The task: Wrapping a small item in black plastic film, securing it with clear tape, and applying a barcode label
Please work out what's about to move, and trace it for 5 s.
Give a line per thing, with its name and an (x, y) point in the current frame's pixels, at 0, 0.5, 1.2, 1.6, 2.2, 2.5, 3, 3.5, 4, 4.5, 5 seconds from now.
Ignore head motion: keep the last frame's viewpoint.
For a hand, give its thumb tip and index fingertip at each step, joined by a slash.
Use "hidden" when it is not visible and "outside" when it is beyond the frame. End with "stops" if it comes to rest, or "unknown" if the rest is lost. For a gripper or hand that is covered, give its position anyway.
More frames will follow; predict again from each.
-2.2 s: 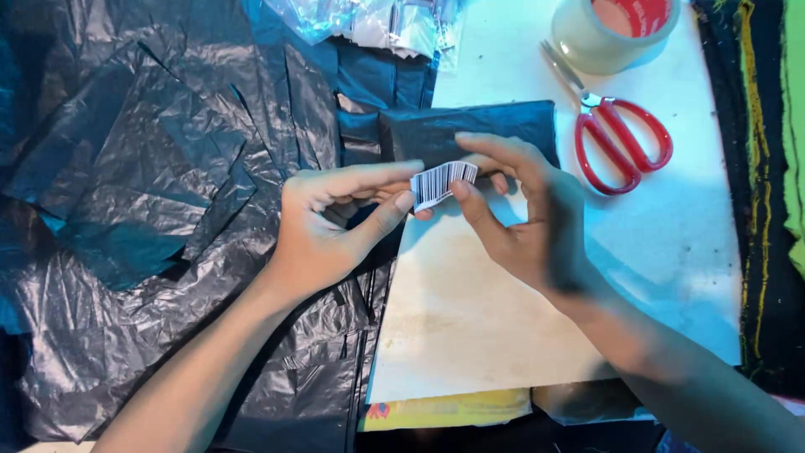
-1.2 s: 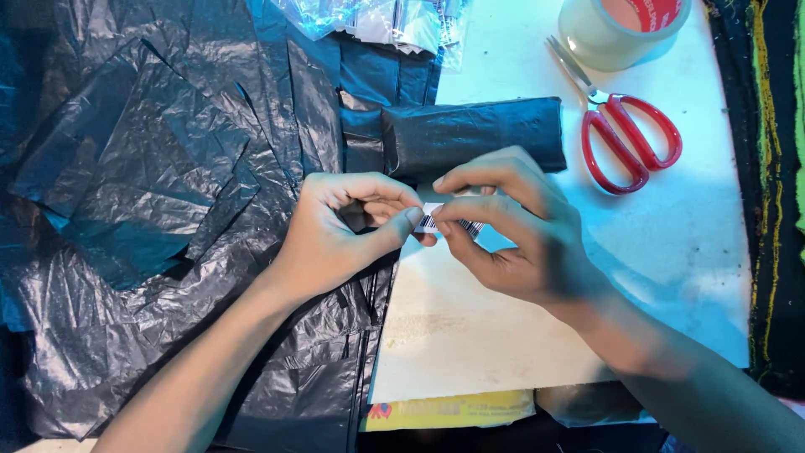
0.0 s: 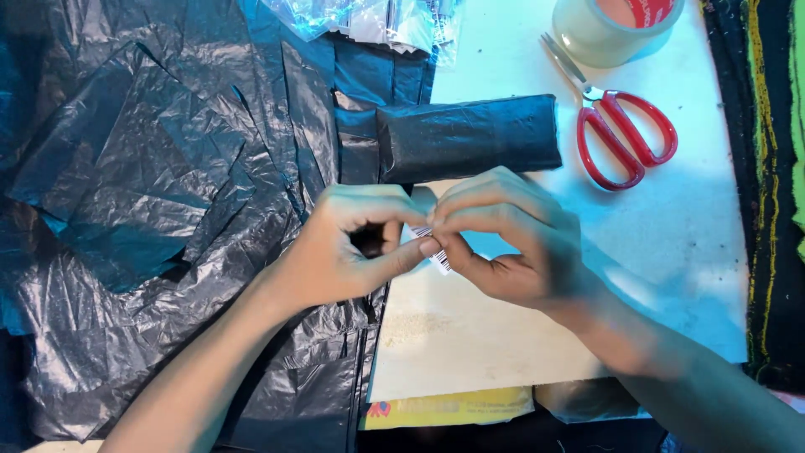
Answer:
small black plastic-wrapped package: (468, 137) (468, 137) (468, 137) (471, 158) (469, 146) (469, 151) (474, 152) (475, 152) (487, 139) (484, 139) (477, 138)
white barcode label: (434, 249) (432, 220) (491, 151) (467, 139) (456, 123) (458, 131) (454, 134) (455, 137) (464, 135) (460, 135) (456, 137)
white label backing paper: hidden (447, 235) (481, 215) stops
left hand: (437, 244)/(426, 243) (420, 218)/(409, 216) (417, 197)/(414, 144) (426, 186)/(448, 149) (413, 180)/(426, 134) (413, 180)/(429, 133) (418, 176)/(436, 143) (416, 179)/(436, 144) (416, 178)/(435, 145) (416, 181)/(440, 147) (415, 192)/(409, 166)
right hand: (433, 236)/(439, 228) (430, 234)/(442, 193) (510, 148)/(510, 158) (471, 136)/(493, 146) (459, 120)/(471, 131) (461, 128)/(471, 135) (457, 132)/(472, 137) (458, 131)/(491, 151) (472, 115)/(534, 97) (490, 139)/(529, 90) (490, 108)/(519, 100)

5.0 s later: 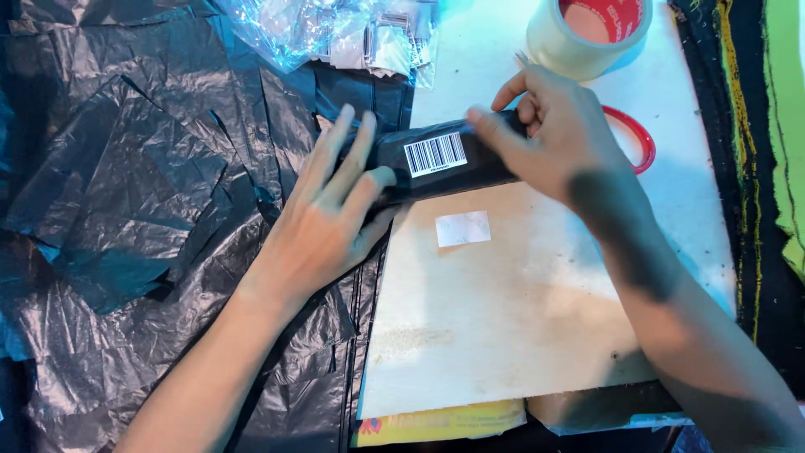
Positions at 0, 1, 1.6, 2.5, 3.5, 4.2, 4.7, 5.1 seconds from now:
small black plastic-wrapped package: (453, 155) (403, 161) (382, 153) outside hidden hidden hidden hidden
white barcode label: (435, 154) (397, 177) (375, 165) outside hidden hidden hidden hidden
white label backing paper: (463, 228) (463, 228) (463, 228) (463, 228) (463, 228) (455, 209) (453, 132) (451, 162)
left hand: (397, 208)/(389, 183) (369, 191)/(307, 123) (314, 173)/(273, 111) (378, 205)/(380, 145) (393, 220)/(411, 190) (410, 226)/(409, 215) (409, 226)/(410, 214) (404, 220)/(412, 206)
right hand: (468, 124)/(496, 116) (434, 162)/(433, 128) (446, 161)/(436, 115) outside outside (453, 215)/(450, 197) (474, 186)/(451, 154) (462, 200)/(447, 165)

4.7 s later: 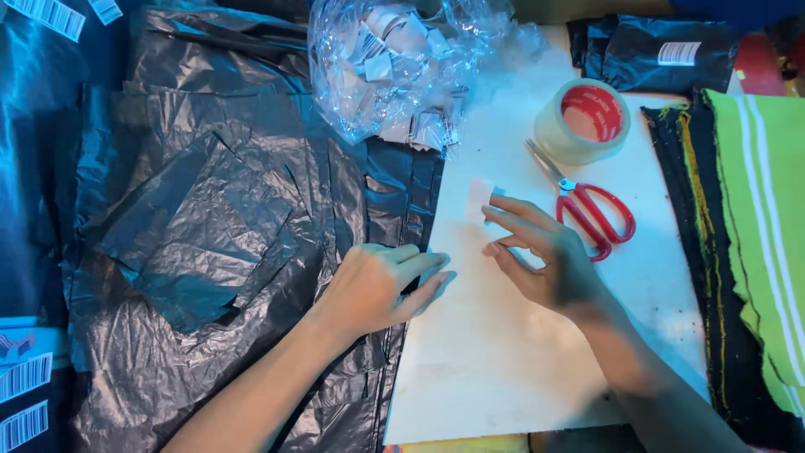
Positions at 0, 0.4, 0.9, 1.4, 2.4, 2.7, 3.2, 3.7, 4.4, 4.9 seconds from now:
white label backing paper: (483, 201) (479, 225) (468, 231) (473, 251) hidden hidden hidden hidden hidden hidden
left hand: (443, 274)/(441, 264) (440, 269)/(444, 257) (426, 262)/(427, 251) (427, 265)/(431, 248) (430, 265)/(427, 252) (430, 263)/(428, 248) (425, 263)/(423, 254) (304, 273)/(342, 266) (163, 167)/(210, 168) (306, 164)/(240, 129)
right hand: (495, 245)/(478, 217) (484, 255)/(474, 226) (481, 255)/(464, 229) (473, 255)/(469, 237) (445, 118)/(453, 44) (447, 133)/(446, 120) (450, 139)/(434, 94) (387, 361)/(353, 329) (371, 392)/(336, 337) (375, 394)/(339, 340)

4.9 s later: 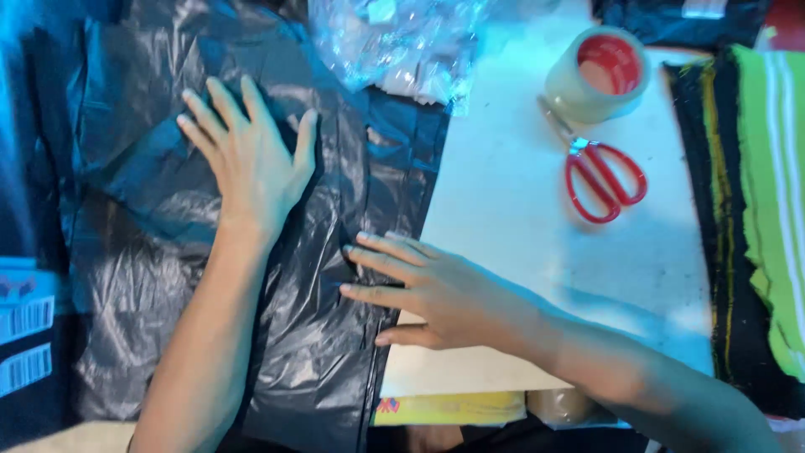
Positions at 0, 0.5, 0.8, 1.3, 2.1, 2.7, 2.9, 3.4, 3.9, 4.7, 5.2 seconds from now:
left hand: (307, 116)/(238, 79) (305, 115)/(237, 77) (298, 107)/(236, 77) (300, 122)/(239, 83) (299, 120)/(243, 79) (297, 118)/(241, 75) (299, 119)/(245, 77) (297, 120)/(243, 79) (274, 130)/(239, 83) (286, 116)/(254, 68) (337, 154)/(337, 124)
right hand: (376, 345)/(340, 292) (383, 345)/(348, 295) (385, 346)/(348, 294) (397, 349)/(355, 299) (399, 344)/(353, 293) (393, 341)/(350, 290) (393, 342)/(352, 290) (393, 338)/(354, 291) (388, 340)/(349, 291) stops

